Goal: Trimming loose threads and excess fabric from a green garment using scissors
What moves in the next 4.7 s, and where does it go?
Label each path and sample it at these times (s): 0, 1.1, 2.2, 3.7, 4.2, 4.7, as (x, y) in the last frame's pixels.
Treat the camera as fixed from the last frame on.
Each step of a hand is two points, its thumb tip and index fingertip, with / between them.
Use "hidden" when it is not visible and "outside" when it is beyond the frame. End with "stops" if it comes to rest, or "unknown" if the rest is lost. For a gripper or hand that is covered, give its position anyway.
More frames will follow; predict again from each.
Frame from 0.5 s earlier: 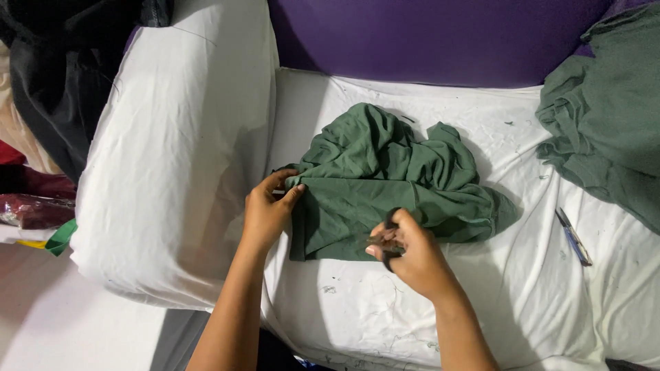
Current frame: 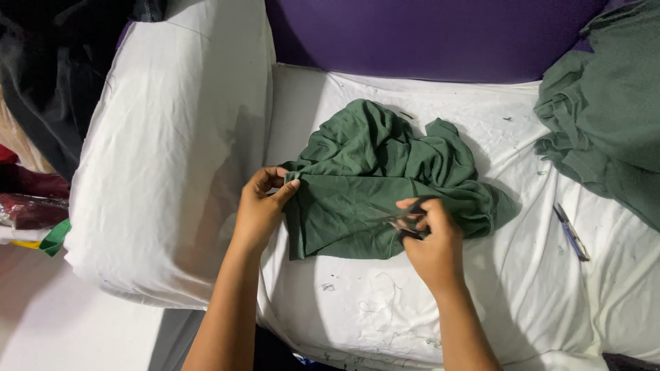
green garment: (384, 185) (384, 185) (383, 184) (402, 189) (388, 182) (396, 79)
black-handled scissors: (409, 217) (365, 215) (414, 216) (538, 216) (406, 228) (616, 71)
left hand: (297, 180)/(290, 175) (291, 176)/(285, 176) (290, 174)/(284, 174) (300, 188)/(295, 170) (307, 181)/(274, 154) (215, 76)/(204, 47)
right hand: (394, 225)/(401, 208) (364, 217)/(371, 208) (383, 236)/(402, 222) (517, 223)/(539, 222) (388, 245)/(421, 190) (569, 43)/(645, 57)

